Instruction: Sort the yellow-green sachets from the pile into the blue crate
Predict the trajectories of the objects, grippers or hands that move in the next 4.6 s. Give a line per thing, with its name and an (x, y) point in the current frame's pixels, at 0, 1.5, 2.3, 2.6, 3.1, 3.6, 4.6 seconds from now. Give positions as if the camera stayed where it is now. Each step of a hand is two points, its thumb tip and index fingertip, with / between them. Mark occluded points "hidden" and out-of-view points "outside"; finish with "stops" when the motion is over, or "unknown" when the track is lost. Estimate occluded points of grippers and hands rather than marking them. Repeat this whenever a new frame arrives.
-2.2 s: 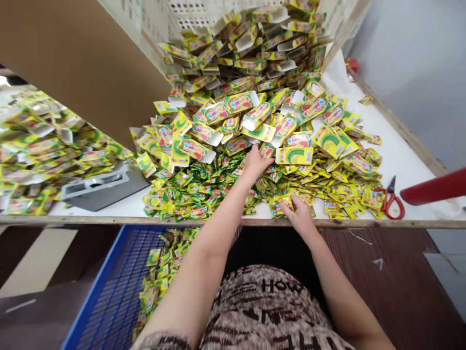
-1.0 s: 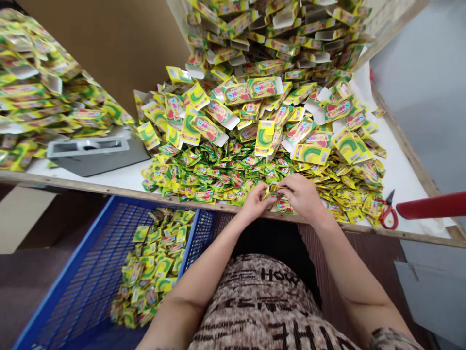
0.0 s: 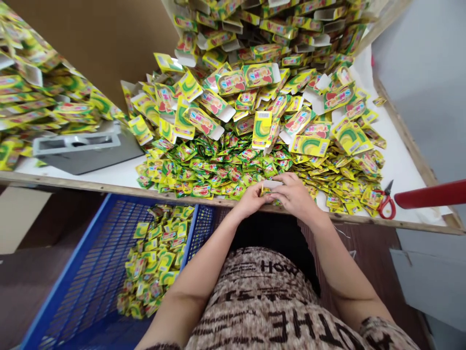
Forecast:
yellow-green carton: (269, 191) (270, 189) (240, 202) hidden hidden hidden hidden
yellow-green carton: (274, 134) (274, 134) (274, 134) (274, 134) (274, 134) (274, 132) (276, 191)
small bunch of yellow-green sachets: hidden hidden hidden (309, 191) (280, 192) (284, 194) (289, 182)
left hand: (277, 197)/(277, 187) (271, 181)/(271, 175) (241, 193)/(238, 185) (183, 243)/(173, 242) (272, 195)/(276, 192) (262, 139)/(265, 134) (276, 184)/(280, 185)
right hand: (273, 193)/(270, 194) (274, 181)/(273, 179) (307, 186)/(311, 187) (308, 188)/(315, 190) (282, 196)/(285, 194) (281, 199)/(284, 195) (288, 187)/(286, 181)

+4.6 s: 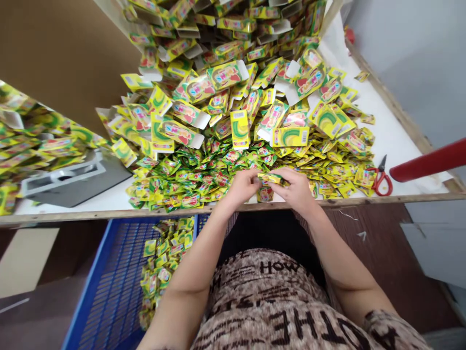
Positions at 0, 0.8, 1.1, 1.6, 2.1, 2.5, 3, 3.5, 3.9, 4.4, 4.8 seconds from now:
yellow-green carton: (264, 189) (264, 191) (267, 189) (267, 191) (267, 190) (270, 192) (260, 192) (168, 269) hidden hidden hidden
yellow-green carton: (240, 129) (240, 129) (240, 129) (240, 129) (240, 129) (240, 129) (240, 129) (240, 129) (240, 129) (240, 129) (247, 135)
left hand: (263, 182)/(267, 182) (272, 196)/(272, 189) (272, 196)/(271, 185) (266, 189)/(269, 185) (266, 182)/(266, 176) (268, 195)/(268, 188) (256, 191)/(254, 178) (182, 266)/(175, 268) (221, 212)/(226, 200) (237, 138)/(234, 133) (246, 136)/(241, 126)
right hand: (272, 183)/(269, 177) (266, 190)/(267, 193) (274, 191)/(271, 190) (272, 188)/(273, 186) (269, 180)/(269, 178) (273, 191)/(267, 187) (300, 190)/(305, 182) (287, 190)/(283, 184) (292, 195)/(289, 187) (295, 195)/(289, 189) (292, 192)/(292, 184)

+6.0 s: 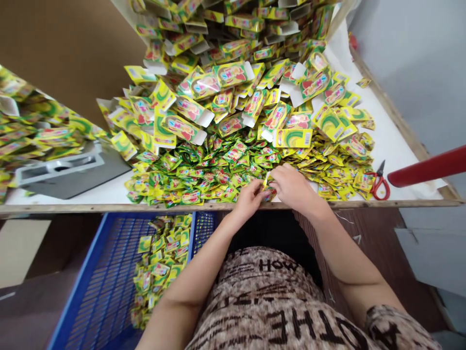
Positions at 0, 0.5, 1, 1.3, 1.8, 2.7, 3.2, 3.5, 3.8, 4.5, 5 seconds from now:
small bunch of yellow-green sachets: hidden hidden hidden hidden hidden (282, 188) (289, 189) (291, 191) (293, 186) (290, 182) (287, 183)
left hand: (271, 193)/(269, 187) (269, 192)/(267, 185) (263, 186)/(265, 179) (260, 180)/(262, 174) (264, 193)/(265, 186) (180, 253)/(178, 253) (177, 223)/(177, 216) (249, 204)/(252, 200) (298, 194)/(295, 188) (291, 188)/(285, 180) (287, 185)/(285, 178)
right hand: (274, 184)/(273, 185) (265, 189)/(263, 187) (268, 184)/(266, 181) (266, 180)/(265, 176) (270, 187)/(266, 187) (285, 192)/(281, 186) (289, 187)/(287, 184) (291, 190)/(290, 187) (294, 186)/(299, 182) (291, 186)/(297, 192) (288, 183)/(290, 187)

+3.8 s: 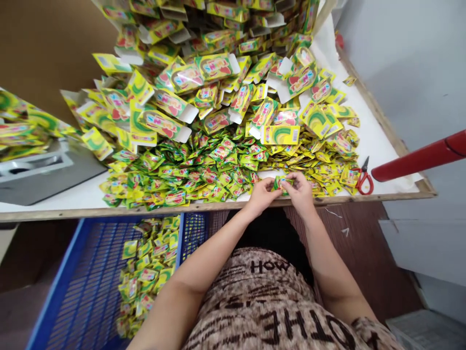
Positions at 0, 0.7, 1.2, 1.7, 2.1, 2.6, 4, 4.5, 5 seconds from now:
yellow-green carton: (281, 135) (281, 135) (281, 135) (281, 135) (285, 134) (246, 184) (246, 183) (245, 183) (244, 186)
small bunch of yellow-green sachets: (282, 183) (278, 179) (276, 181) (290, 182) (292, 182) (261, 175) (244, 176) (244, 176) hidden
left hand: (286, 191)/(284, 185) (279, 185)/(274, 178) (275, 182)/(274, 175) (284, 181)/(286, 157) (300, 135)/(289, 131) (250, 190)/(248, 180) (247, 186)/(251, 182) (247, 186)/(250, 177) (252, 192)/(251, 185)
right hand: (283, 183)/(288, 179) (279, 183)/(285, 189) (277, 181)/(279, 184) (288, 180)/(289, 181) (288, 179)/(289, 181) (260, 175)/(259, 168) (250, 180)/(235, 169) (248, 179)/(234, 168) (243, 185)/(240, 186)

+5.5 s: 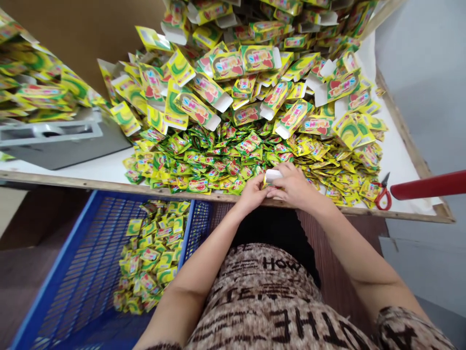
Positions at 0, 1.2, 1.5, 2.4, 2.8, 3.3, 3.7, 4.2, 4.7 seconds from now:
small bunch of yellow-green sachets: hidden hidden hidden (278, 180) (279, 183) (289, 184) (287, 187) (285, 184) (304, 190)
left hand: (278, 189)/(277, 180) (274, 182)/(273, 179) (274, 190)/(277, 186) (167, 243)/(160, 242) (240, 204)/(240, 201) (290, 188)/(287, 182) (285, 180)/(283, 182) (287, 192)/(282, 180) (299, 136)/(288, 129)
right hand: (269, 194)/(272, 191) (278, 184)/(277, 180) (283, 189)/(276, 185) (275, 177)/(276, 173) (276, 184)/(278, 179) (290, 187)/(293, 186) (287, 187)/(291, 188) (287, 187)/(291, 185) (300, 187)/(301, 185)

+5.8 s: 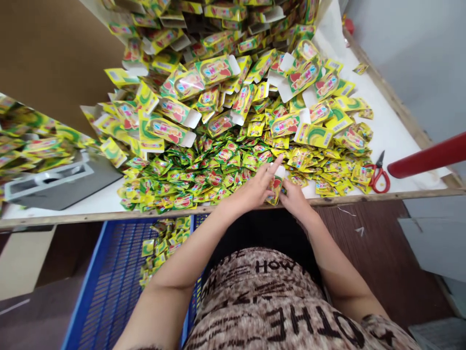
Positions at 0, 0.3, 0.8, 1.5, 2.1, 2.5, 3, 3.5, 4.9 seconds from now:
yellow-green carton: (275, 187) (267, 182) (266, 188) (266, 190) (265, 187) (266, 188) (259, 189) hidden hidden
small bunch of yellow-green sachets: (285, 189) (290, 176) (266, 177) hidden hidden hidden hidden hidden hidden
small bunch of yellow-green sachets: hidden hidden hidden hidden hidden hidden hidden (261, 183) (273, 183)
left hand: (274, 194)/(283, 165) (271, 180)/(265, 163) (268, 191)/(266, 181) (259, 186)/(263, 183) (261, 179)/(262, 172) (263, 185)/(266, 181) (250, 187)/(252, 180) (175, 266)/(170, 267) (271, 190)/(263, 181)
right hand: (276, 191)/(273, 189) (289, 177)/(286, 172) (273, 183)/(265, 184) (278, 185)/(276, 182) (267, 179)/(267, 177) (269, 181)/(269, 180) (286, 172)/(285, 165) (259, 182)/(255, 177) (271, 187)/(276, 176)

